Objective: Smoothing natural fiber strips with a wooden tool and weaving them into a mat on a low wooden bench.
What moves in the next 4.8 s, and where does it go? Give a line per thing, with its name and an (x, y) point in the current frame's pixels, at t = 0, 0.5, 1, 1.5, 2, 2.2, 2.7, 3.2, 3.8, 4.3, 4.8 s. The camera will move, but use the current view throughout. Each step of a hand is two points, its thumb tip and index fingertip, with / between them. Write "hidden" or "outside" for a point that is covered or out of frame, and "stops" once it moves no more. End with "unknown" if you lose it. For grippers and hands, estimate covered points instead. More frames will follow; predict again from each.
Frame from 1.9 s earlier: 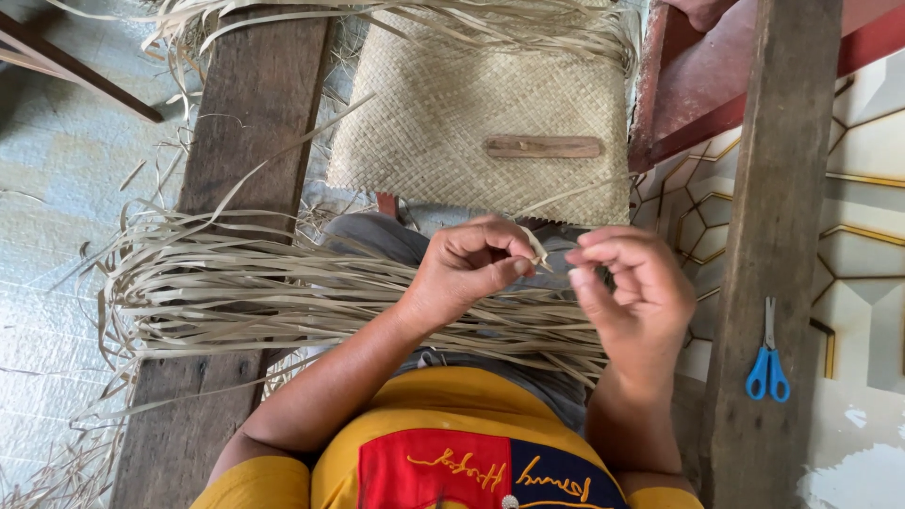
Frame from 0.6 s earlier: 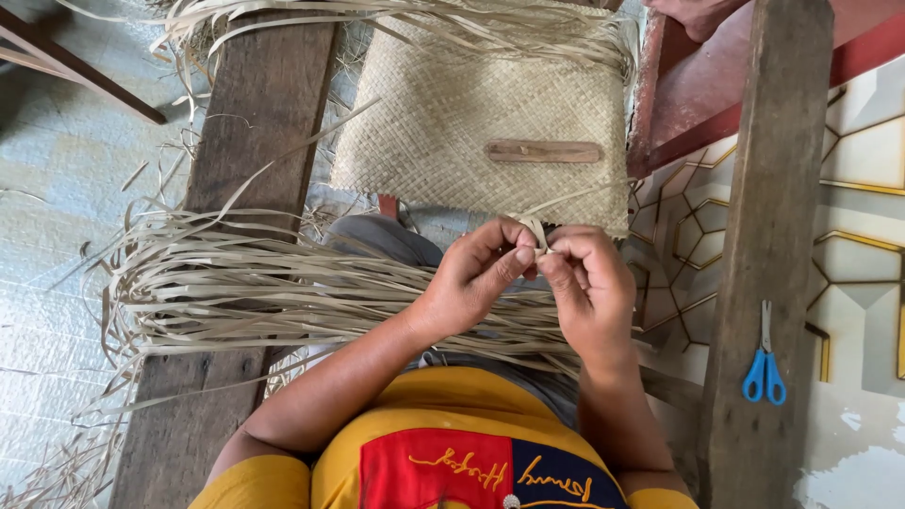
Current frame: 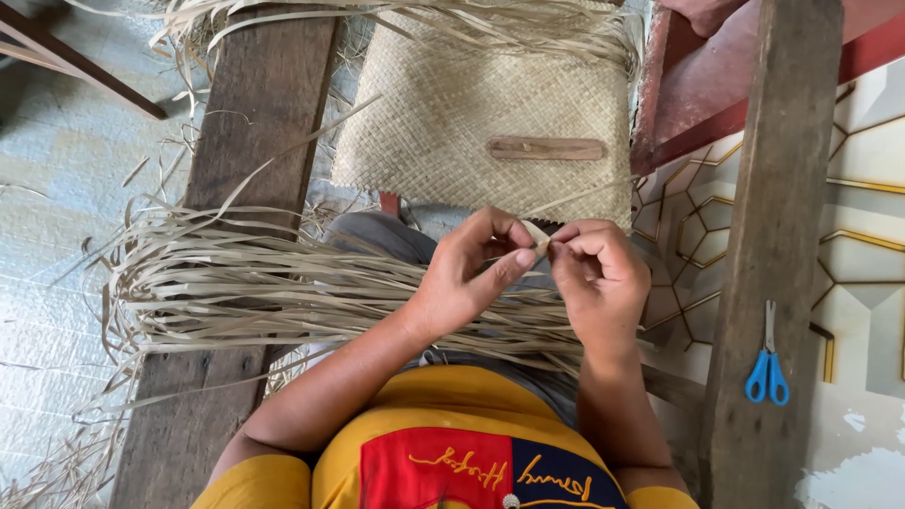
pale split fiber strip: (540, 240) (546, 243) (514, 237) (527, 231) (484, 208) (474, 199) (458, 187) (459, 172) (460, 175) (490, 192) (509, 197)
left hand: (528, 255)/(529, 242) (507, 221)/(512, 237) (533, 229)/(528, 221) (518, 206)/(516, 214) (471, 163)/(475, 176) (447, 134)/(451, 149) (414, 92)/(410, 108) (381, 61)/(382, 78) (435, 110)/(432, 125) (478, 154)/(476, 136) (523, 202)/(515, 197)
right hand: (556, 240)/(564, 259) (588, 238)/(587, 245) (534, 229)/(531, 240) (554, 241)/(537, 259) (504, 250)/(496, 257) (498, 261)/(493, 268) (505, 275)/(495, 275) (549, 277)/(539, 269) (631, 242)/(648, 222) (509, 212)/(509, 243) (527, 224)/(523, 245)

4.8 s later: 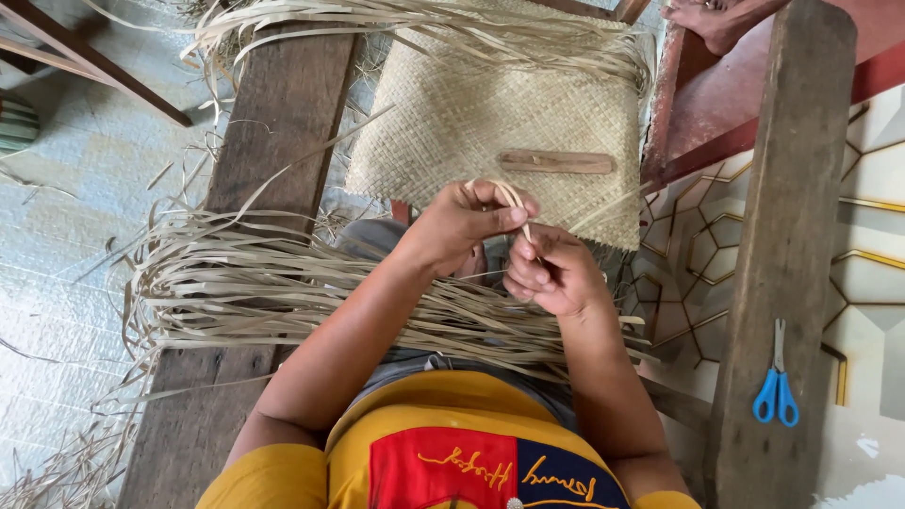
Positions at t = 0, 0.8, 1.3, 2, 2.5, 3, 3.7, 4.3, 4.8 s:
pale split fiber strip: (518, 209) (491, 189) (500, 199) (488, 165) (441, 67) outside (380, 9) (304, 21) hidden
left hand: (531, 214)/(523, 209) (468, 142)/(471, 142) (512, 186)/(514, 181) (459, 114)/(475, 106) (123, 28)/outside (27, 6)/outside unknown
right hand: (534, 236)/(530, 256) (515, 232)/(506, 248) (518, 218)/(504, 234) (526, 202)/(519, 229) (681, 112)/(661, 99) (711, 6)/(706, 4) (547, 17)/outside (320, 7)/(320, 10) (577, 30)/(570, 31)

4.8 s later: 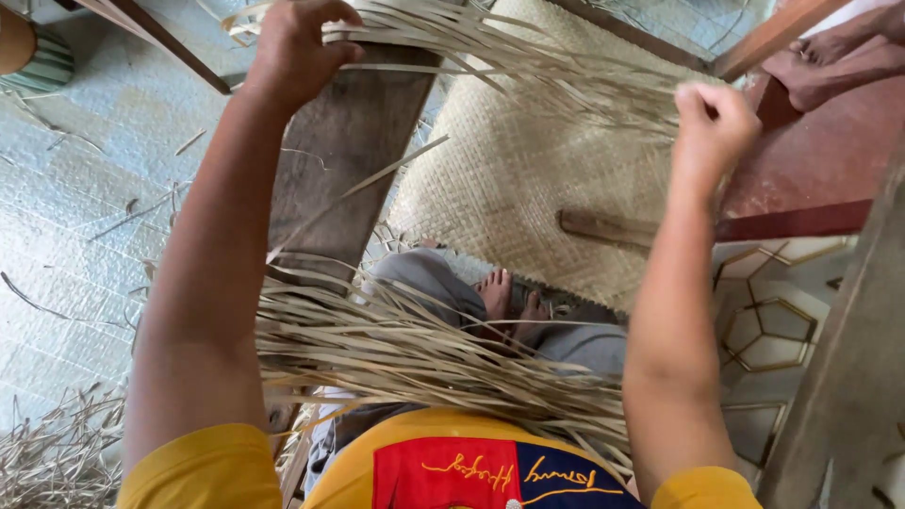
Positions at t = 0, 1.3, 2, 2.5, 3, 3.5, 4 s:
long pale fiber strip: hidden (613, 436) (615, 465) (588, 347) (555, 468) (434, 365) (478, 426)
left hand: (360, 51)/(354, 26) (392, 452)/(390, 445) (485, 487)/(500, 469) (384, 412)/(412, 427) outside outside outside
right hand: (687, 98)/(679, 99) (667, 460)/(662, 454) outside (748, 474)/(749, 486) (605, 438)/(591, 416) (626, 355)/(674, 333) (659, 321)/(638, 344)

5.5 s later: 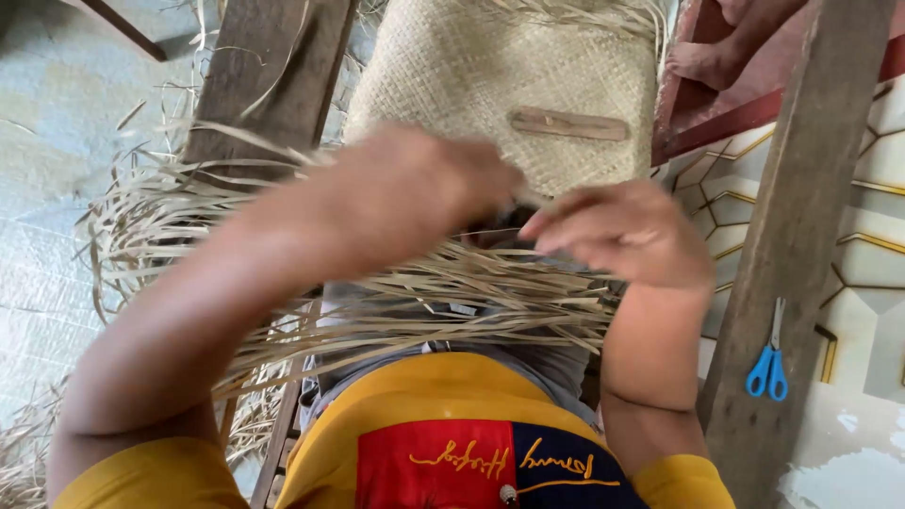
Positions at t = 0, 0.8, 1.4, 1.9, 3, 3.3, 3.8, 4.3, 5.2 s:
flat wooden smoothing stick: (568, 124) (568, 124) (562, 122) (593, 111) (613, 155) (582, 171) (607, 162) (618, 164) (557, 180)
long pale fiber strip: (529, 197) (526, 174) (514, 148) (521, 138) (532, 180) (496, 212) (500, 193) (518, 192) (515, 183)
left hand: (511, 210)/(563, 184) (492, 184)/(491, 174) (493, 155)/(497, 151) (491, 150)/(499, 147) (539, 159)/(534, 157) (534, 115)/(528, 124) (448, 179)/(436, 174) (486, 190)/(485, 191) (497, 198)/(490, 185)
right hand: (563, 236)/(543, 230) (533, 163)/(536, 167) (571, 132)/(565, 110) (577, 123)/(592, 105) (551, 163)/(559, 166) (529, 193)/(538, 193) (555, 173)/(558, 180) (575, 168)/(575, 178) (530, 172)/(536, 171)

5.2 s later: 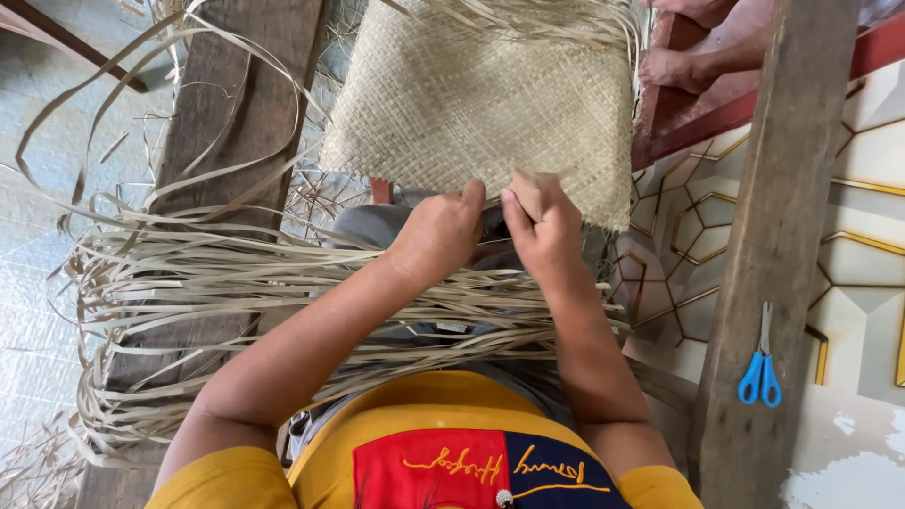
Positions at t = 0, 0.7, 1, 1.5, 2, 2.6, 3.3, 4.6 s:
flat wooden smoothing stick: (533, 198) (507, 186) (498, 187) (538, 145) (614, 135) (547, 153) (531, 225) (589, 176)
long pale fiber strip: (492, 202) (483, 199) (476, 197) (496, 210) (490, 181) (502, 202) (492, 232) (502, 171)
left hand: (476, 217)/(469, 205) (479, 229)/(468, 218) (480, 215)/(471, 218) (475, 245)/(479, 254) (450, 237)/(467, 243) (492, 231)/(508, 246) (487, 247)/(480, 256) (445, 218)/(450, 229)
right hand: (505, 192)/(512, 190) (485, 178)/(496, 163) (475, 178)/(503, 187) (517, 123)/(544, 150) (594, 114)/(591, 122) (523, 128)/(542, 120) (491, 214)/(513, 237) (558, 147)/(551, 126)

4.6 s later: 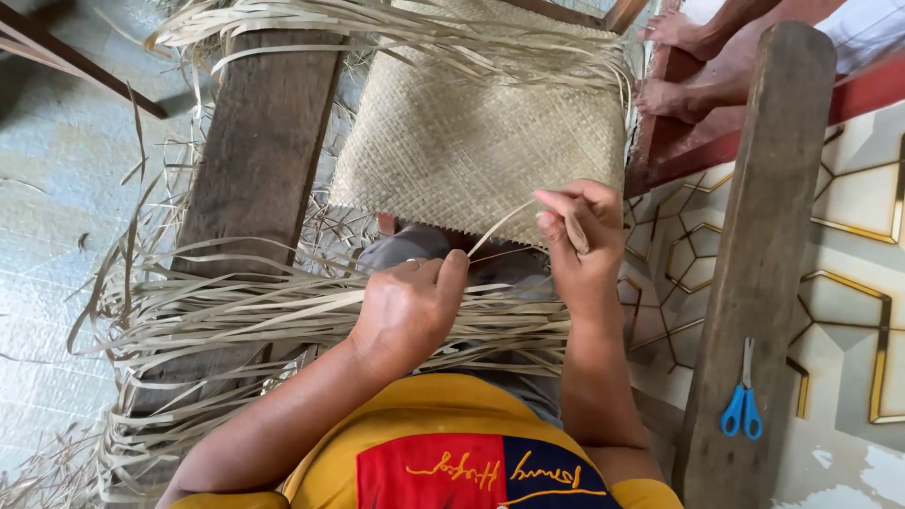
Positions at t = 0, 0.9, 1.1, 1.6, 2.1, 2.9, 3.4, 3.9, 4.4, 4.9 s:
flat wooden smoothing stick: (575, 233) (617, 219) (613, 216) (545, 261) (593, 162) (529, 179) (587, 211) (557, 158) (541, 212) (510, 215)
long pale fiber strip: (498, 226) (491, 216) (502, 216) (504, 248) (525, 247) (495, 229) (508, 180) (508, 210) (456, 177) (375, 223)
left hand: (446, 267)/(451, 276) (440, 254)/(450, 247) (438, 251)/(455, 241) (486, 256)/(491, 268) (495, 287)/(497, 295) (481, 253)/(474, 263) (473, 221)/(490, 234) (491, 237)/(496, 263) (437, 211)/(446, 208) (469, 213)/(478, 201)
right hand: (548, 207)/(542, 188) (595, 203)/(596, 210) (567, 201)/(570, 208) (514, 264)/(498, 234) (585, 135)/(590, 145) (498, 168)/(516, 153) (547, 188)/(528, 190) (528, 145)/(553, 148) (519, 188)/(520, 207) (485, 212)/(484, 225)

